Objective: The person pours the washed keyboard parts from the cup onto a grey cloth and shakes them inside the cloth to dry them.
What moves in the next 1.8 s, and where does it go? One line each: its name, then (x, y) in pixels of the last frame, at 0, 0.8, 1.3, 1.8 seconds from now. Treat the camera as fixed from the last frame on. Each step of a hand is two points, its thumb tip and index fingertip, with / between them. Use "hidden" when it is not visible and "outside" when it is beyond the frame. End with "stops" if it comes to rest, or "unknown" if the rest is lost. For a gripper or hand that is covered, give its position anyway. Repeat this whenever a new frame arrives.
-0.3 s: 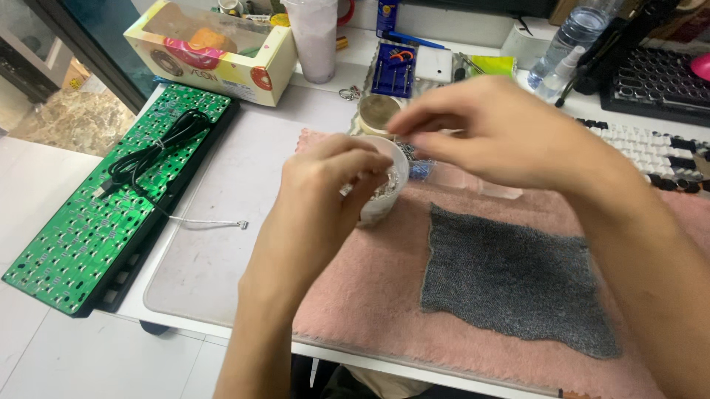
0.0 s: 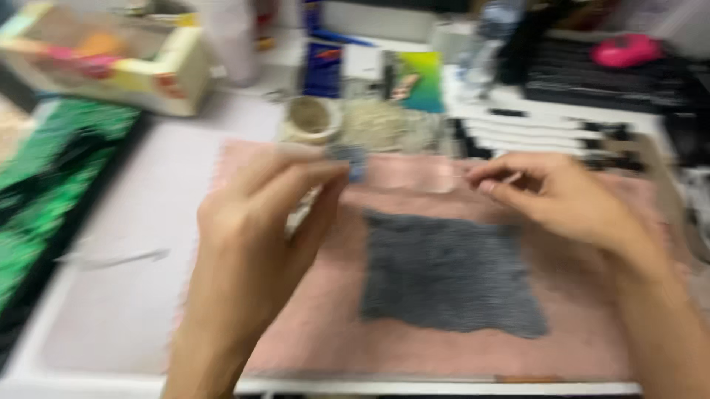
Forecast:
grey cloth: (448, 274) (569, 279) (608, 255) (588, 233)
left hand: (343, 191)/(347, 183) (472, 269)/(474, 256) (535, 357)/(512, 339) (366, 267)/(352, 265)
right hand: (486, 195)/(468, 183) (647, 257)/(656, 243) (578, 178)/(575, 156) (552, 274)/(537, 228)

